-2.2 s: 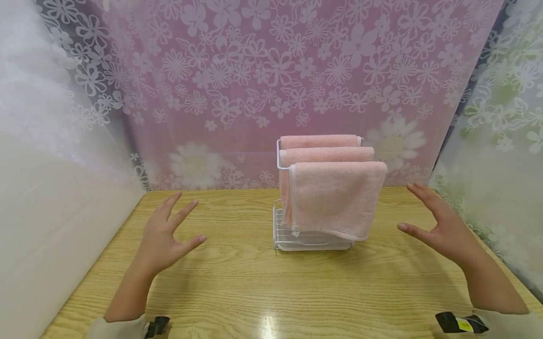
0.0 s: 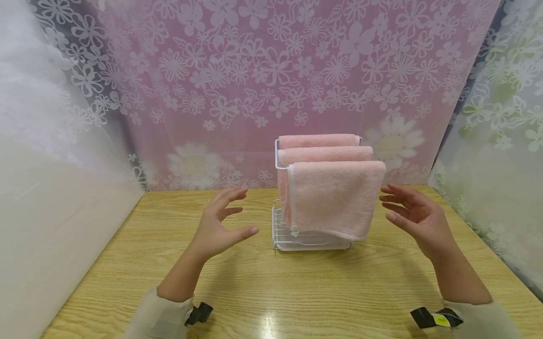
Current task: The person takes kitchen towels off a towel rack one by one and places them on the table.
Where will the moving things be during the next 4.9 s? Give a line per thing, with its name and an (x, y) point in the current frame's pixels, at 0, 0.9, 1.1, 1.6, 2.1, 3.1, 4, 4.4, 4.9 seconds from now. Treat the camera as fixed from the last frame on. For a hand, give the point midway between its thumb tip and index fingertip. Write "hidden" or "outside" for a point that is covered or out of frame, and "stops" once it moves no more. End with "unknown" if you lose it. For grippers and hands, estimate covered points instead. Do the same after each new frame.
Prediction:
left hand: (258, 208) (282, 196) (285, 193) (291, 185) (301, 177) (320, 168) (337, 169) (344, 171) (342, 170)
right hand: (393, 200) (391, 187) (389, 186) (386, 185) (383, 183) (380, 178) (383, 168) stops

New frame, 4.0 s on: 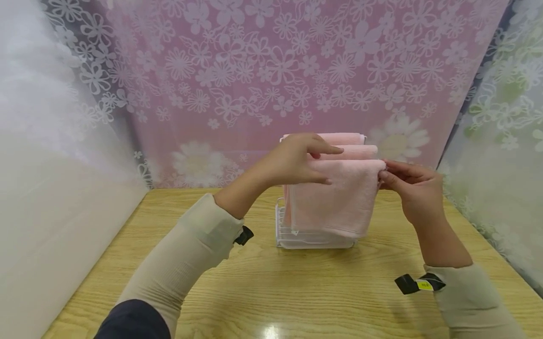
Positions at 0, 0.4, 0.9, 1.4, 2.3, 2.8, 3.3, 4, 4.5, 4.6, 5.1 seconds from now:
pink kitchen towel: (334, 196) (334, 196) (334, 196) (334, 193) (321, 198) (304, 204) (293, 205) (260, 242) (249, 234) (248, 232) (241, 227)
left hand: (342, 167) (349, 170) (347, 169) (343, 163) (321, 172) (299, 189) (281, 199) (262, 211) (251, 205) (250, 204) (243, 201)

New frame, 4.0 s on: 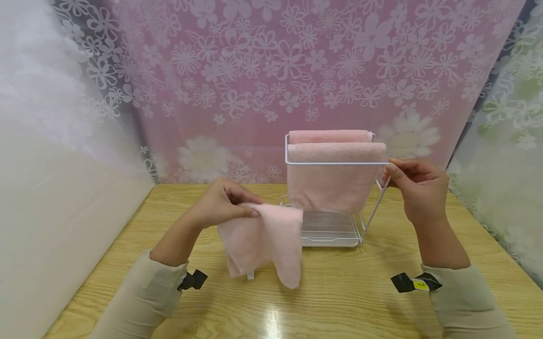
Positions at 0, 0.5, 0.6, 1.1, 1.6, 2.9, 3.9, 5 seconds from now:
pink kitchen towel: (264, 240) (254, 232) (252, 229) (245, 225) (241, 217) (245, 211) (248, 207) (249, 208)
left hand: (266, 209) (256, 202) (254, 202) (248, 198) (244, 191) (251, 186) stops

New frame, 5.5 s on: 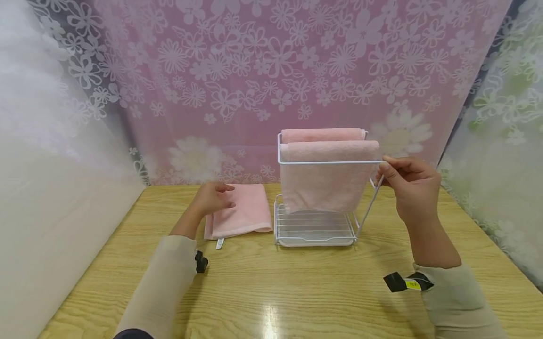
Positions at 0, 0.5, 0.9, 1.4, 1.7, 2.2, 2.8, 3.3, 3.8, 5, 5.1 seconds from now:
left hand: (241, 196) (242, 209) (247, 206) (246, 190) (250, 183) (256, 172) (268, 164) (276, 158) (292, 150) (322, 147) (325, 147)

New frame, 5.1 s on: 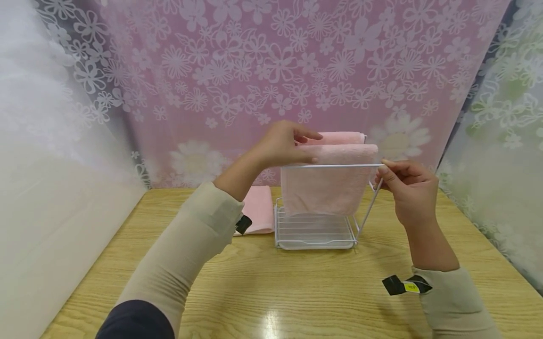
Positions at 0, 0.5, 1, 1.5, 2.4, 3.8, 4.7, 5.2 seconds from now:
pink kitchen towel: (327, 179) (327, 179) (326, 178) (326, 177) (327, 171) (325, 161) (298, 170) (276, 173)
left hand: (324, 149) (330, 151) (330, 154) (329, 149) (328, 144) (305, 163) (261, 174) (241, 173)

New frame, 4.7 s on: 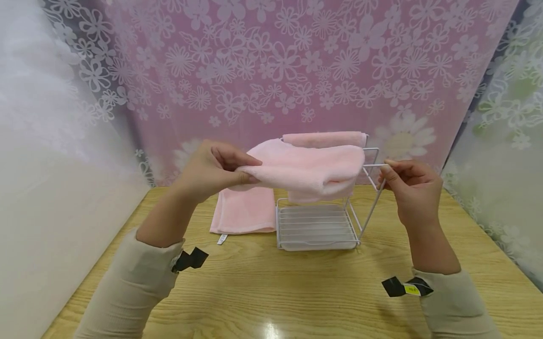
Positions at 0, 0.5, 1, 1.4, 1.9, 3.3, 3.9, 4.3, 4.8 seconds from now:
pink kitchen towel: (301, 169) (279, 172) (261, 182) (231, 205) (214, 206) (184, 215) (175, 221) (177, 220) (183, 211)
left hand: (264, 173) (244, 172) (230, 174) (219, 172) (214, 177) (184, 188) (176, 195) (176, 194) (181, 184)

